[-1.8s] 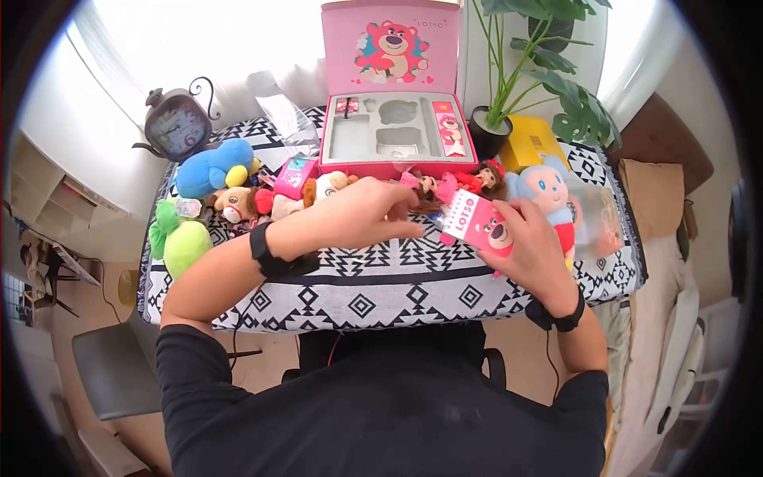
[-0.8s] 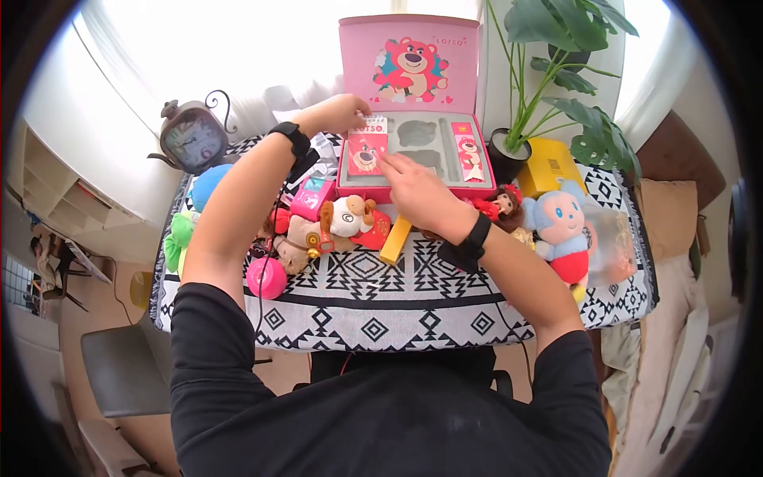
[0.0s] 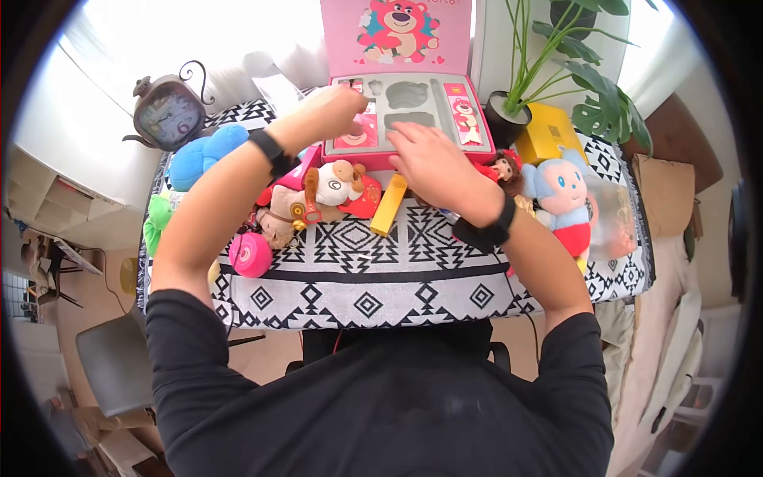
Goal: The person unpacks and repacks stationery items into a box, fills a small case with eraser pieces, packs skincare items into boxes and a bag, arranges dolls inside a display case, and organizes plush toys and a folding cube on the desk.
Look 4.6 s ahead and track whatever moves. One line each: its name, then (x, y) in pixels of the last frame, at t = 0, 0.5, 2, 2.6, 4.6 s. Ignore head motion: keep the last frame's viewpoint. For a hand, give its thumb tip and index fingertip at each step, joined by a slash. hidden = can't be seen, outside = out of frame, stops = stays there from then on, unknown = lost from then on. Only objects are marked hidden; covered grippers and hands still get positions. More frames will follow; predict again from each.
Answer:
small strawberry eraser: (460, 233) (460, 233) hidden (429, 230) hidden
left hand: (353, 129)/(353, 114) (355, 154)/(355, 141) (381, 338)/(382, 323) (418, 242)/(422, 212) (381, 91)/(371, 81)
right hand: (398, 161)/(394, 141) (522, 244)/(525, 232) (470, 239)/(466, 230) (442, 229)/(435, 217) (395, 95)/(380, 90)

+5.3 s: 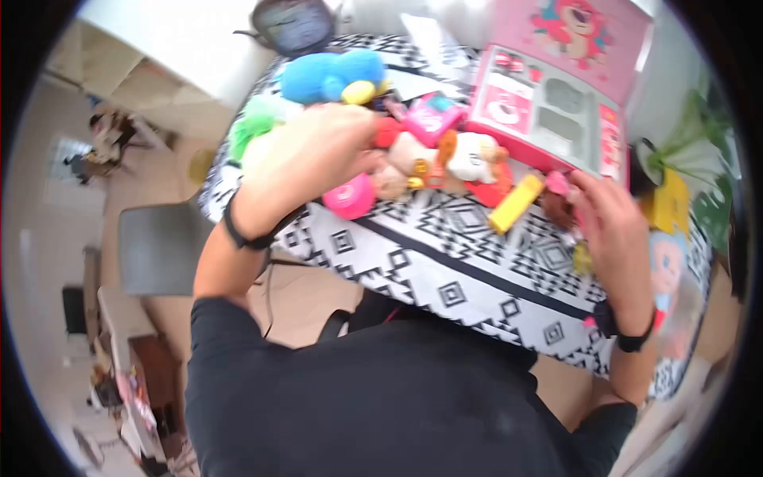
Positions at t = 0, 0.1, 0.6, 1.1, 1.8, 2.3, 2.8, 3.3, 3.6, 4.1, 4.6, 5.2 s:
round pink bear case: (349, 194) (349, 194) (360, 207) (575, 85) (571, 93) (562, 95) stops
pink pencil sharpener: (433, 118) (433, 118) (433, 118) (433, 118) (433, 118) (433, 118) (433, 118) (441, 119) (448, 104) (550, 247) (518, 287) (503, 287)
left hand: (367, 162)/(377, 130) (350, 200)/(363, 151) (362, 230)/(368, 172) (566, 103)/(581, 63) (557, 100)/(580, 74) (553, 99)/(561, 83) (424, 119)/(461, 95) (407, 137)/(455, 96) (417, 129)/(472, 71) (514, 281)/(583, 210) (496, 319)/(517, 255) (479, 297)/(508, 258)
right hand: (583, 200)/(578, 172) (585, 226)/(587, 196) (571, 282)/(579, 257) (607, 163)/(611, 135) (593, 121)/(581, 93) (590, 120)/(573, 95) (599, 218)/(595, 174) (581, 251)/(581, 214) (562, 258)/(575, 217) (531, 276)/(572, 211) (498, 326)/(543, 262) (491, 316)/(527, 264)

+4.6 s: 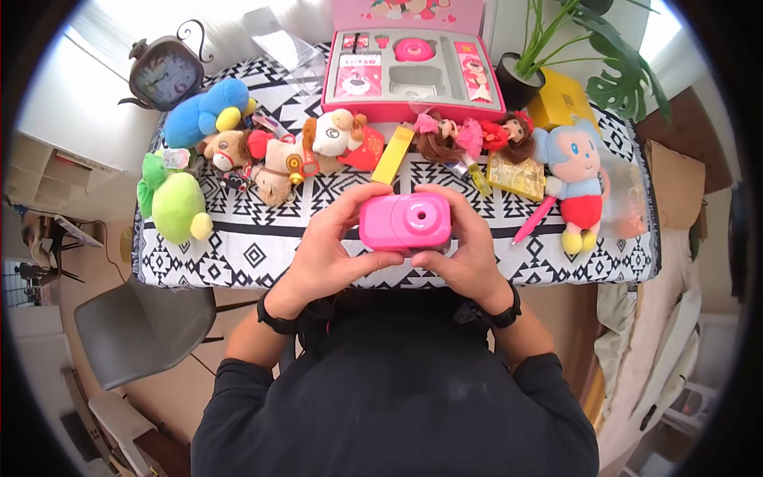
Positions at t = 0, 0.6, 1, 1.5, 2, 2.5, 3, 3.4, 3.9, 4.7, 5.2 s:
pink pencil sharpener: (405, 222) (398, 231) (398, 225) (399, 231) (399, 225) (391, 231) (398, 236) (394, 239) (399, 230) (404, 235) (414, 214)
left hand: (401, 261)/(392, 194) (383, 250)/(388, 202) (386, 248)/(386, 197) (385, 255)/(388, 204) (388, 248)/(386, 199) (388, 234)/(383, 193) (389, 224)/(392, 196) (388, 232)/(388, 194) (399, 255)/(388, 196) (380, 194)/(405, 221) (402, 241)/(402, 191)
right hand: (402, 264)/(421, 190) (402, 263)/(412, 201) (398, 253)/(413, 197) (403, 259)/(410, 201) (398, 253)/(413, 198) (408, 231)/(404, 204) (417, 210)/(406, 219) (415, 222)/(403, 218) (410, 241)/(414, 207) (428, 193)/(410, 234) (422, 235)/(432, 192)

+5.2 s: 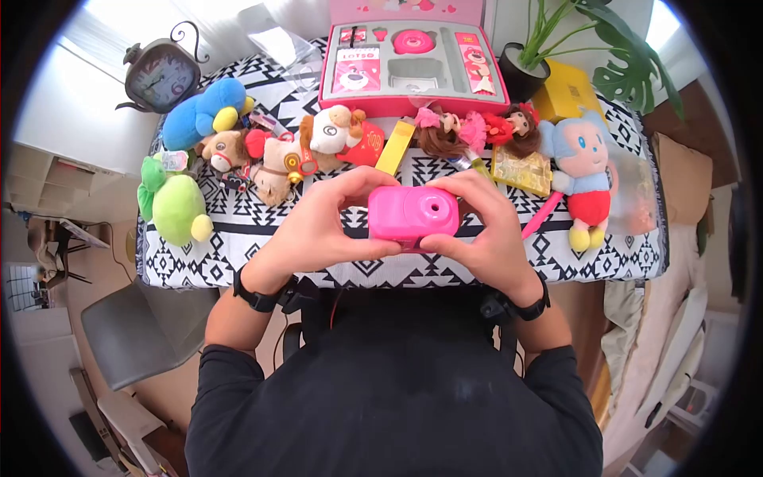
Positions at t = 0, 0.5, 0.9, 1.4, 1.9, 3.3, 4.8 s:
pink pencil sharpener: (412, 216) (431, 98) (417, 53) (414, 69) (412, 75) stops
pink pen: (541, 215) (541, 215) (541, 215) (541, 215) (541, 215) (521, 222) (454, 58)
left hand: (400, 243)/(401, 191) (416, 124)/(419, 73) (414, 64)/(407, 38) (406, 87)/(396, 56) (399, 81)/(406, 66) (388, 226)/(401, 205) (454, 27)/(449, 29)
right hand: (422, 236)/(432, 191) (445, 123)/(464, 68) (429, 41)/(438, 43) (427, 55)/(425, 43) (422, 98)/(429, 70) (531, 231)/(528, 215) (465, 87)/(465, 72)

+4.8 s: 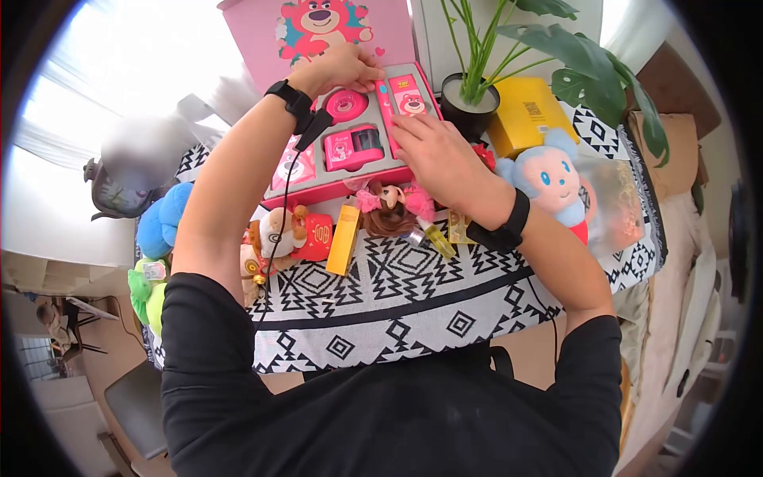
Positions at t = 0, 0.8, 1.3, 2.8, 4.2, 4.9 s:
narrow yellow carton: (343, 240) (343, 240) (343, 240) (343, 240) (325, 279) (303, 283)
doll in pink dress: (396, 206) (396, 206) (396, 206) (396, 206) (396, 206) (375, 225)
left hand: (385, 74)/(382, 76) (370, 127)/(372, 103) (330, 400)/(319, 398) (318, 326)/(304, 328) (314, 313)/(301, 293) (300, 316)/(281, 301)
right hand: (401, 154)/(398, 136) (415, 206)/(416, 176) (446, 378)/(463, 380) (414, 374)/(436, 379) (411, 361)/(431, 367) (372, 249)/(355, 228)

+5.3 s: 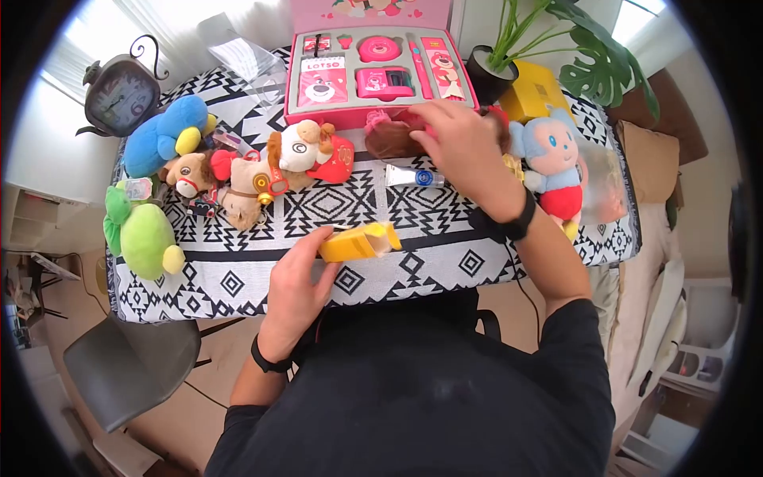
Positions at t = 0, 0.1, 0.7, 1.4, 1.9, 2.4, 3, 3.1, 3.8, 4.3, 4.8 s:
narrow yellow carton: (356, 243) (363, 249) (391, 252) (384, 236) (385, 241) (382, 243) (372, 237) stops
yellow bottle with white cap: (456, 178) (456, 178) (452, 166) (433, 227) (408, 240) (408, 241) (461, 160) stops
silver and blue cream tube: (414, 178) (414, 178) (414, 178) (414, 178) (414, 178) (414, 178) (414, 178) (414, 178) (447, 163) (450, 226) (487, 222)
left hand: (331, 261)/(327, 231) (337, 262)/(335, 230) (368, 263)/(368, 233) (369, 256)/(365, 227) (369, 256)/(364, 227) (368, 259)/(365, 229) (356, 253)/(350, 227) stops
right hand: (421, 131)/(419, 115) (444, 141)/(445, 122) (448, 163)/(451, 149) (435, 239)/(448, 204) (409, 256)/(412, 225) (407, 257)/(412, 225) (473, 170)/(474, 162) (470, 173)/(472, 166) (465, 195)/(467, 166) (459, 232)/(463, 207) (485, 230)/(495, 208)

